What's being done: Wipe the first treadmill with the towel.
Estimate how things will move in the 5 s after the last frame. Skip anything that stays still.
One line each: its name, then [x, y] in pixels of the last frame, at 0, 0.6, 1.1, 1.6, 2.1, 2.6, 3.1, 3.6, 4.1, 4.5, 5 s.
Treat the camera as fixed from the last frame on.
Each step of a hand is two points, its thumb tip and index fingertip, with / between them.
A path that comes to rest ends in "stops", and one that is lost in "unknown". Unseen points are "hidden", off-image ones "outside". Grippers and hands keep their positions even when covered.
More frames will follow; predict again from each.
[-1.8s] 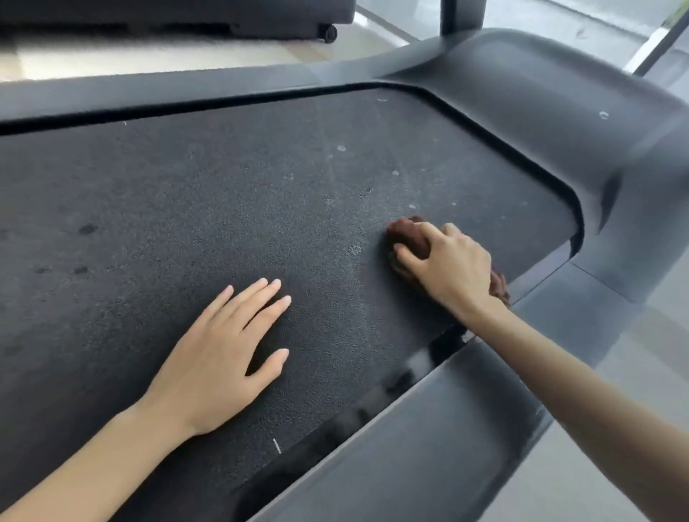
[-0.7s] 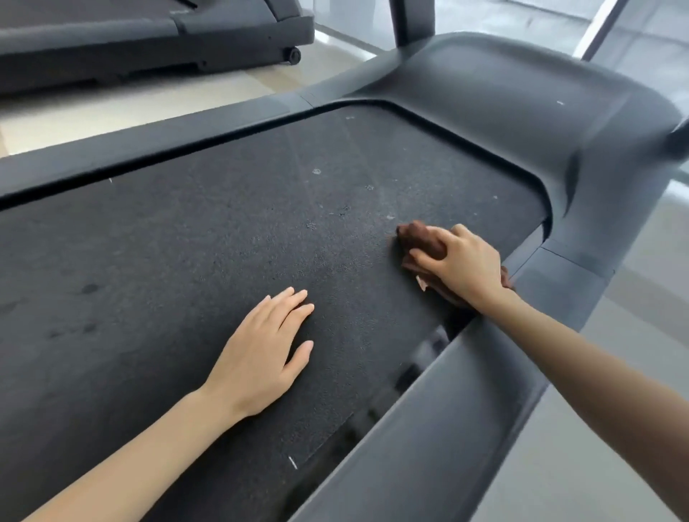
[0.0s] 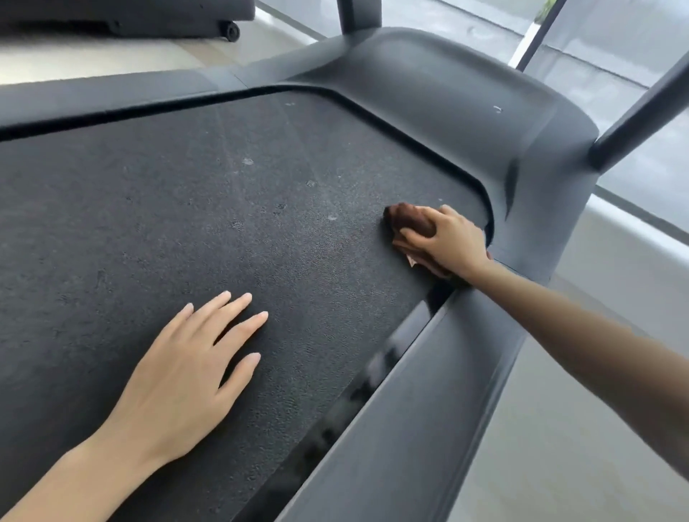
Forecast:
reddish-brown towel: [424, 237] [368, 204] [412, 187] [329, 264] [511, 216] [479, 256] [271, 289] [112, 401] outside hidden hidden
left hand: [259, 351]/[262, 320] [321, 305]/[323, 279] [243, 359]/[255, 320] [253, 362]/[258, 324] [398, 284]/[400, 264] [397, 292]/[399, 270] [197, 430]/[218, 371] outside unknown
right hand: [402, 230]/[409, 210] [342, 191]/[353, 180] [385, 171]/[399, 164] [295, 268]/[290, 238] [488, 206]/[489, 191] [447, 244]/[450, 229] [217, 297]/[222, 260] outside unknown

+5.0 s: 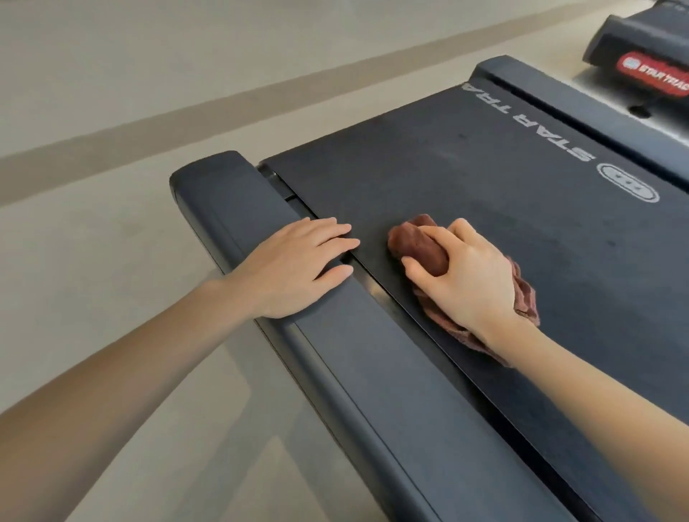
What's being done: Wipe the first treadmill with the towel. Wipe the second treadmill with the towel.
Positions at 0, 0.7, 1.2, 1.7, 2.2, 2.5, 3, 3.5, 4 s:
reddish-brown towel: [450, 280] [420, 232] [240, 158] hidden hidden hidden hidden hidden hidden
left hand: [347, 262]/[358, 234] [343, 257]/[357, 230] [94, 193]/[122, 169] unknown
right hand: [405, 252]/[414, 233] [373, 220]/[388, 196] [173, 135]/[226, 153] unknown

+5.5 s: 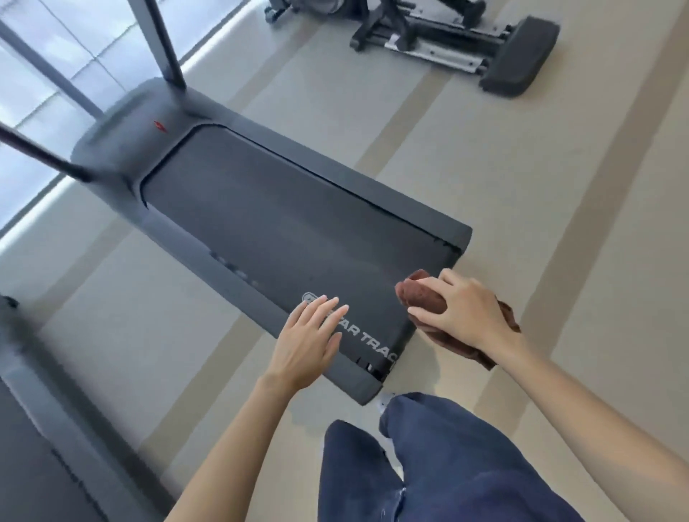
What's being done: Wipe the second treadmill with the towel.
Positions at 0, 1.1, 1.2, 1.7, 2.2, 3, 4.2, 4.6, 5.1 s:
reddish-brown towel: [444, 314] [374, 331] [379, 320] [393, 296] [377, 318] [365, 342] [381, 286] [343, 315] [355, 279]
left hand: [338, 331]/[344, 306] [351, 317]/[357, 306] [354, 314]/[361, 302] [353, 314]/[360, 300] [353, 314]/[359, 301] [350, 311]/[356, 301] [333, 311]/[337, 301] [312, 303]/[319, 294] [310, 301]/[319, 293]
right hand: [410, 307]/[418, 285] [363, 326]/[371, 319] [369, 312]/[377, 307] [381, 286]/[392, 285] [365, 310]/[374, 303] [352, 336]/[361, 328] [368, 278]/[380, 273] [337, 318]/[331, 307] [346, 271]/[354, 262]

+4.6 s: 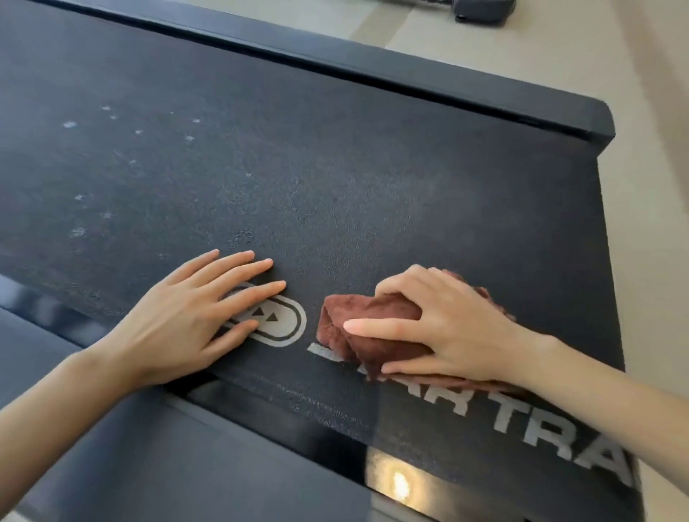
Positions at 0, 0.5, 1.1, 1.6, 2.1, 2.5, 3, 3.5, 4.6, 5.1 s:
reddish-brown towel: [404, 334] [395, 222] [307, 300] [245, 307] [287, 200] [176, 312] [216, 234] [268, 214] [257, 222] [287, 155]
left hand: [257, 317]/[280, 285] [249, 313]/[279, 283] [113, 273]/[164, 232] [138, 267]/[158, 226] [131, 255]/[143, 218] [114, 246]/[128, 217] [117, 249]/[129, 213] [121, 269]/[158, 242] [128, 271]/[162, 243] [132, 267]/[163, 242]
right hand: [377, 357]/[347, 313] [361, 197]/[379, 173] [276, 262]/[300, 229] [218, 280]/[231, 238] [259, 171]/[278, 148] [144, 304]/[143, 265] [178, 215]/[190, 184] [234, 199]/[245, 169] [229, 207]/[232, 172] [256, 127]/[269, 105]

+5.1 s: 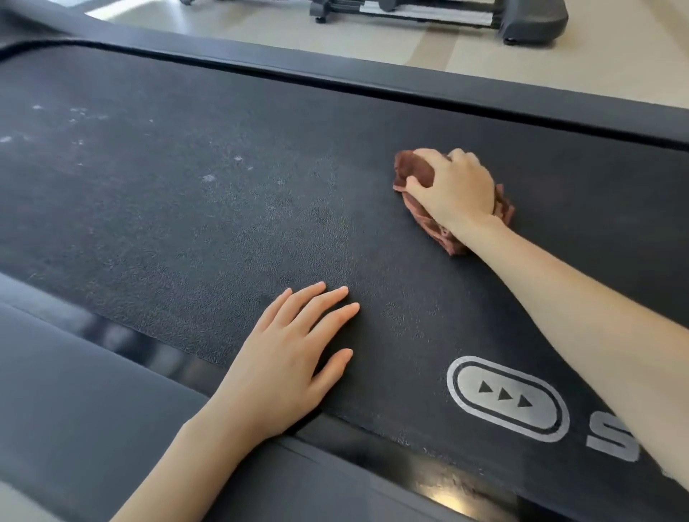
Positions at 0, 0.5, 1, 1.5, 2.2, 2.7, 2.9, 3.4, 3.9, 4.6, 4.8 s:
reddish-brown towel: [441, 200] [435, 215] [361, 333] [370, 328] [263, 343] [166, 330] [247, 283] [226, 287] [293, 233] [228, 237] [304, 220]
left hand: [349, 348]/[356, 310] [254, 344]/[258, 290] [258, 345]/[258, 295] [248, 344]/[256, 293] [148, 296]/[167, 246] [126, 281]/[147, 245] [122, 283]/[143, 246] [111, 281]/[145, 237] [129, 272]/[159, 236] [133, 278]/[161, 242] [132, 278]/[160, 243]
right hand: [412, 173]/[420, 149] [400, 194]/[397, 166] [316, 331]/[305, 292] [325, 347]/[318, 299] [218, 356]/[220, 311] [124, 351]/[144, 308] [215, 257]/[229, 228] [192, 289]/[203, 259] [252, 222]/[268, 200] [188, 242]/[198, 216] [271, 217]/[276, 193]

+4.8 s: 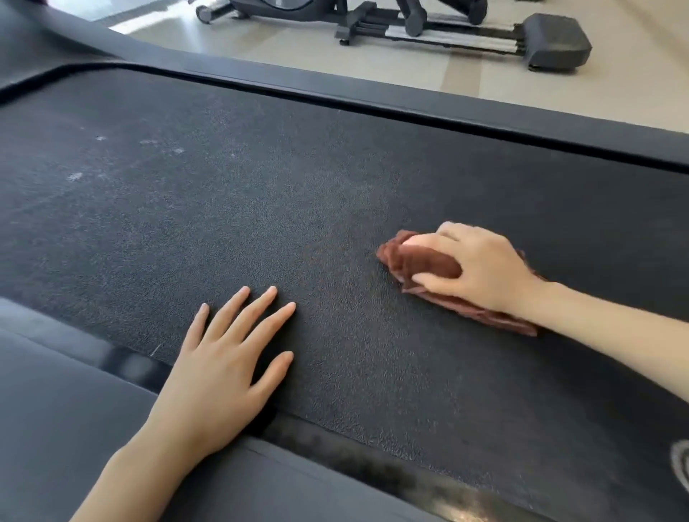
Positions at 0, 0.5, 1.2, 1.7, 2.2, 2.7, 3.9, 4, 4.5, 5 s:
reddish-brown towel: [450, 276] [422, 223] [370, 199] [392, 201] [381, 256] [331, 324] [194, 303] [270, 257] [190, 282] [257, 157]
left hand: [288, 353]/[293, 304] [291, 349]/[295, 306] [288, 349]/[296, 303] [262, 351]/[273, 316] [245, 348]/[251, 309] [149, 319]/[160, 284] [85, 274]/[111, 246] [86, 275]/[111, 246] [76, 283]/[100, 247] [52, 285]/[96, 251]
right hand: [415, 273]/[407, 243] [384, 205]/[393, 187] [330, 178]/[346, 161] [354, 181]/[370, 163] [331, 247]/[330, 216] [278, 331]/[270, 296] [156, 286]/[173, 253] [234, 232]/[256, 208] [149, 271]/[172, 247] [220, 144]/[230, 129]

